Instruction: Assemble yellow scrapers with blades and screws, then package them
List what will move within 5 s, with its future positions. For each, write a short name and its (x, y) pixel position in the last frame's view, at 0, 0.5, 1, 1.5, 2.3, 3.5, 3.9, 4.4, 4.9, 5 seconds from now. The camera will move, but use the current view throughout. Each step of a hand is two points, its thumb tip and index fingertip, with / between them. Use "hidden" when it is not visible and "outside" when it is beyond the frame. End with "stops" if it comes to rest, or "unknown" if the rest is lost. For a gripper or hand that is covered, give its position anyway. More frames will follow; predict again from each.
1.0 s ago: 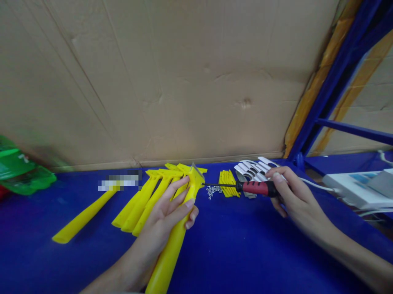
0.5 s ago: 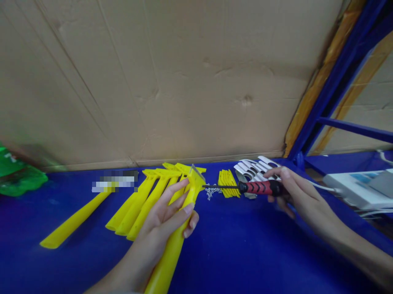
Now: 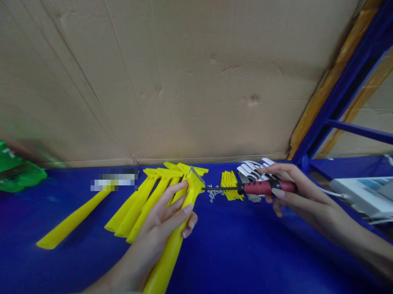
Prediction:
yellow scraper with blade: (176, 235) (179, 235) (183, 232) (174, 233) (180, 232) (178, 234) (177, 231) (175, 234) (186, 240) (191, 242)
red and black screwdriver: (254, 189) (259, 186) (260, 190) (252, 186) (256, 192) (264, 176) (236, 172) (227, 184) (244, 167) (240, 168)
left hand: (198, 204)/(190, 186) (198, 203)/(193, 186) (199, 202)/(194, 181) (195, 199)/(191, 179) (196, 202)/(193, 182) (198, 202)/(191, 179) (194, 202)/(189, 182) (193, 203)/(187, 186) (204, 212)/(205, 191) (209, 214)/(209, 194)
right hand: (271, 181)/(264, 174) (279, 175)/(271, 181) (280, 172)/(271, 181) (270, 188)/(263, 180) (270, 175)/(257, 188) (257, 178)/(253, 174) (231, 188)/(233, 185) (226, 195)/(226, 195) (218, 184)/(236, 182) (215, 185)/(233, 182)

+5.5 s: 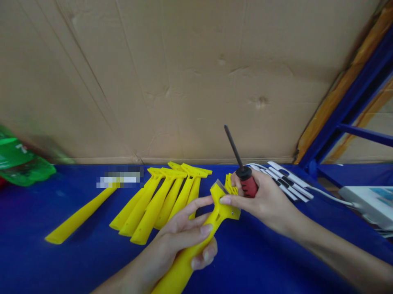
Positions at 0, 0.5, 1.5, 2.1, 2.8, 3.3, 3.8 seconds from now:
yellow scraper with blade: (193, 247) (188, 241) (191, 240) (188, 241) (189, 241) (189, 242) (186, 239)
red and black screwdriver: (246, 176) (245, 177) (271, 213) (271, 212) (271, 215) (274, 213) (271, 195)
small silver screw: (215, 192) (212, 193) (212, 193) (211, 192) (211, 194) (210, 193) (206, 187)
left hand: (216, 224)/(218, 203) (211, 217)/(209, 194) (212, 215)/(204, 194) (212, 215)/(204, 193) (212, 215)/(205, 194) (211, 212)/(205, 194) (208, 210)/(200, 190)
right hand: (218, 199)/(237, 191) (224, 192)/(235, 189) (271, 221)/(264, 207) (272, 220)/(263, 207) (272, 222)/(261, 210) (282, 218)/(273, 201) (293, 197)/(287, 182)

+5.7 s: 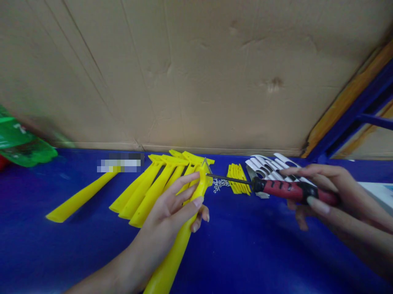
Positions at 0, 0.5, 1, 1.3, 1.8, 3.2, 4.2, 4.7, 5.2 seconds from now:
yellow scraper with blade: (182, 230) (185, 228) (188, 229) (188, 229) (192, 231) (191, 230) (191, 235) (193, 238) (192, 239)
red and black screwdriver: (276, 188) (280, 182) (284, 184) (282, 187) (290, 182) (286, 186) (287, 193) (294, 195) (299, 201)
small silver screw: (207, 175) (209, 172) (211, 174) (210, 175) (214, 176) (213, 173) (213, 177) stops
left hand: (210, 197)/(203, 178) (213, 195)/(201, 175) (215, 196)/(205, 176) (214, 198)/(206, 179) (216, 199)/(207, 180) (216, 197)/(206, 178) (221, 203)/(207, 179) (221, 201)/(211, 181) (223, 202)/(210, 180)
right hand: (305, 193)/(296, 177) (306, 190)/(294, 178) (311, 183)/(297, 181) (311, 187)/(295, 174) (314, 185)/(302, 173) (312, 182)/(296, 185) (311, 182)/(295, 191) (302, 192)/(284, 186) (295, 211)/(287, 193)

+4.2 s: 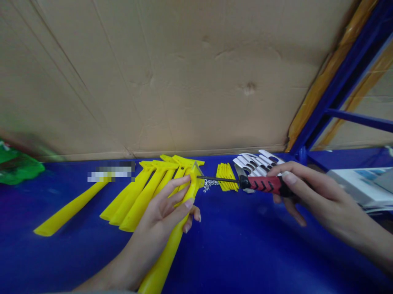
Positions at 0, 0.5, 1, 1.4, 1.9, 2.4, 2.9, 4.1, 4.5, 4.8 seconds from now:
yellow scraper with blade: (176, 232) (176, 234) (175, 235) (178, 237) (177, 237) (179, 238) (177, 237) (151, 221) (153, 224) (163, 218)
red and black screwdriver: (258, 184) (262, 185) (263, 189) (262, 190) (262, 193) (261, 196) (259, 196) (205, 207) (200, 205) (204, 204)
left hand: (202, 199)/(192, 180) (202, 198)/(195, 181) (203, 198)/(195, 180) (207, 203)/(198, 183) (205, 202)/(196, 181) (204, 201)/(197, 183) (203, 200)/(196, 180) (165, 180)/(163, 162) (173, 184)/(170, 164) (191, 182)/(179, 159)
right hand: (278, 173)/(270, 183) (272, 183)/(260, 179) (268, 200)/(260, 184) (269, 182)/(256, 186) (266, 199)/(250, 188) (261, 210)/(251, 191) (258, 204)/(250, 199) (198, 194)/(197, 183) (191, 192)/(196, 189) (221, 165)/(225, 173)

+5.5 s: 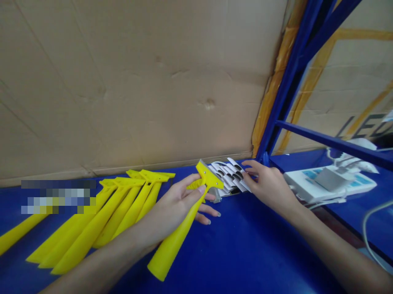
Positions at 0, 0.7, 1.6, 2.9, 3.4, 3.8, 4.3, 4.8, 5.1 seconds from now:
yellow scraper with blade: (185, 220) (167, 209) (146, 184) (174, 196) (193, 214) (151, 195) (105, 228) (47, 239) outside
black and white packaging sleeve: (238, 168) (219, 168) (205, 193) (195, 213) (201, 196) (178, 171) (171, 167) (141, 169) (127, 166)
small silver screw: hidden (157, 161) (100, 180) (149, 175) hidden hidden hidden hidden hidden
left hand: (211, 186)/(208, 175) (169, 173)/(181, 175) (140, 169)/(145, 171) (178, 180)/(181, 175) (169, 176)/(186, 175) (167, 224)/(166, 185) (127, 234)/(133, 192) (107, 222)/(116, 175) (77, 210)/(95, 170)
right hand: (244, 172)/(240, 165) (229, 174)/(227, 162) (208, 195)/(211, 199) (188, 227)/(194, 194) (192, 203)/(196, 188) (155, 176)/(167, 159) (151, 165)/(161, 165) (129, 172)/(141, 170) (104, 164)/(118, 164)

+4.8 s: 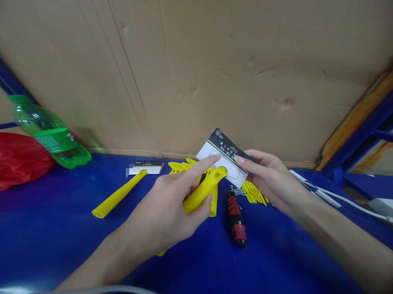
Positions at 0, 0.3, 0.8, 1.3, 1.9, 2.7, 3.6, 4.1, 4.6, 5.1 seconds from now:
yellow scraper with blade: (200, 194) (169, 182) (129, 188) (131, 192) (126, 197) stops
black and white packaging sleeve: (223, 158) (211, 153) (168, 157) (154, 169) (144, 167) stops
yellow scraper handle: hidden (202, 200) (202, 200) (202, 200) (187, 200) (184, 188) (207, 210) (211, 222) (212, 221) (210, 215)
left hand: (210, 194)/(218, 158) (187, 180)/(199, 151) (146, 174)/(158, 159) (143, 180)/(148, 170) (182, 177)/(180, 177) (195, 165)/(190, 158) (246, 196)/(234, 182) (252, 210)/(243, 191) (250, 212)/(242, 192) (243, 210)/(245, 188)
right hand: (233, 157)/(233, 158) (210, 148)/(213, 149) (170, 152)/(173, 152) (174, 163)/(175, 167) (229, 180)/(228, 184) (254, 185)/(251, 188) (282, 189)/(281, 191) (278, 196)/(277, 194) (275, 196)/(276, 193) (275, 186)/(275, 177)

